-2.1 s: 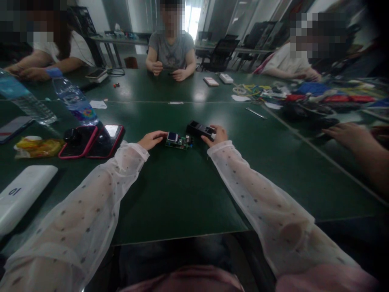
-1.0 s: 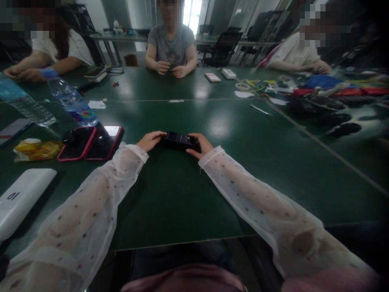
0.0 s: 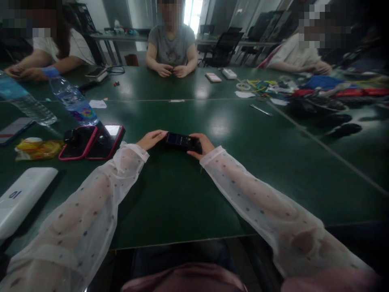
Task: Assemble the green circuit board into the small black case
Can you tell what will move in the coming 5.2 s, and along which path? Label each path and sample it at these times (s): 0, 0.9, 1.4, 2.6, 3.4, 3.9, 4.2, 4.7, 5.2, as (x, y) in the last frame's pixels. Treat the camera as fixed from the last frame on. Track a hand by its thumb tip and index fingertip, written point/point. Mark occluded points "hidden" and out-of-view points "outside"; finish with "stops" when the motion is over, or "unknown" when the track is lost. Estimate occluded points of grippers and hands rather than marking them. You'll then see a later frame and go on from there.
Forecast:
small black case: (182, 142) (180, 144) (180, 145) (184, 141) (184, 140) (203, 122) (208, 127) (203, 130) (202, 129)
left hand: (166, 133)/(169, 133) (168, 142)/(171, 136) (169, 144)/(171, 137) (168, 136)/(170, 134) (166, 138)/(170, 132) (164, 142)/(170, 134) (164, 143)/(170, 134) (167, 141)/(170, 133) (168, 149)/(171, 135)
right hand: (189, 152)/(189, 136) (192, 144)/(191, 138) (192, 145)/(191, 139) (190, 150)/(191, 136) (189, 150)/(191, 135) (204, 135)/(212, 123) (208, 135)/(217, 127) (204, 138)/(211, 129) (203, 137)/(211, 129)

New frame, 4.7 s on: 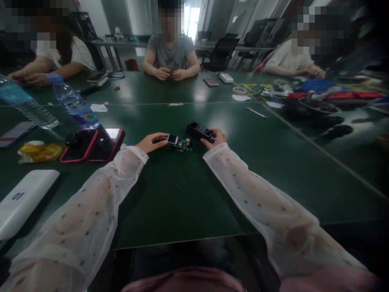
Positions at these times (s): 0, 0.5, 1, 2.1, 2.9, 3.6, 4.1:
small black case: (201, 132) (200, 132) (183, 137) (180, 148) stops
right hand: (202, 141)/(208, 131) (201, 139)/(209, 131) (190, 147)/(195, 134) (186, 156)/(187, 141) (189, 150)/(187, 142) (186, 155)/(187, 142) (187, 154)/(187, 141)

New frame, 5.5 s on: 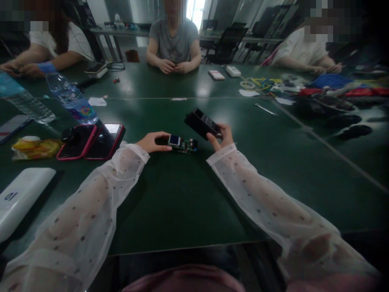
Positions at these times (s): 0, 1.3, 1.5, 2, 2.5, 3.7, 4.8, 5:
small black case: (203, 125) (202, 132) (202, 132) (202, 131) (202, 132) (188, 136) (182, 146) (182, 146)
left hand: (169, 149)/(172, 137) (168, 152)/(173, 139) (168, 152)/(173, 139) (168, 151)/(173, 138) (168, 151)/(173, 138) (169, 151)/(172, 138) (170, 139)/(173, 136) (170, 141)/(173, 136)
right hand: (206, 135)/(214, 125) (204, 142)/(210, 129) (204, 142)/(210, 129) (204, 142)/(210, 128) (205, 142)/(210, 129) (195, 148)/(201, 131) (191, 157)/(192, 142) (191, 157)/(191, 142)

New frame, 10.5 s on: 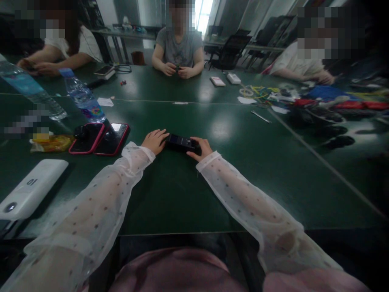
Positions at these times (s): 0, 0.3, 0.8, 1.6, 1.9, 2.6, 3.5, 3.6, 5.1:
small black case: (183, 144) (183, 143) (182, 145) (205, 129) (201, 131) (198, 134) (198, 135) (199, 132) (183, 145)
right hand: (187, 153)/(189, 138) (187, 153)/(189, 138) (187, 153)/(189, 139) (206, 138)/(214, 128) (203, 140)/(210, 130) (201, 143)/(206, 132) (200, 143)/(206, 132) (200, 142)/(207, 130) (189, 155)/(191, 141)

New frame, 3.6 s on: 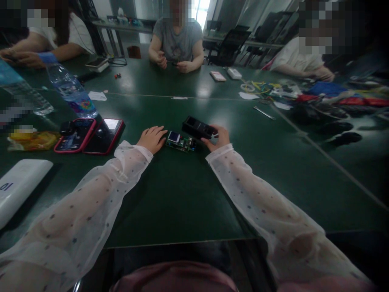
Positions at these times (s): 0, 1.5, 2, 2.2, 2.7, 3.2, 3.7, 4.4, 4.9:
small black case: (199, 129) (183, 142) (184, 142) (183, 142) (184, 142) (192, 129) (202, 132) stops
right hand: (201, 140)/(208, 127) (189, 154)/(191, 139) (190, 153)/(192, 138) (189, 153)/(192, 139) (189, 153)/(192, 139) (196, 143)/(204, 129) (202, 141)/(211, 131) stops

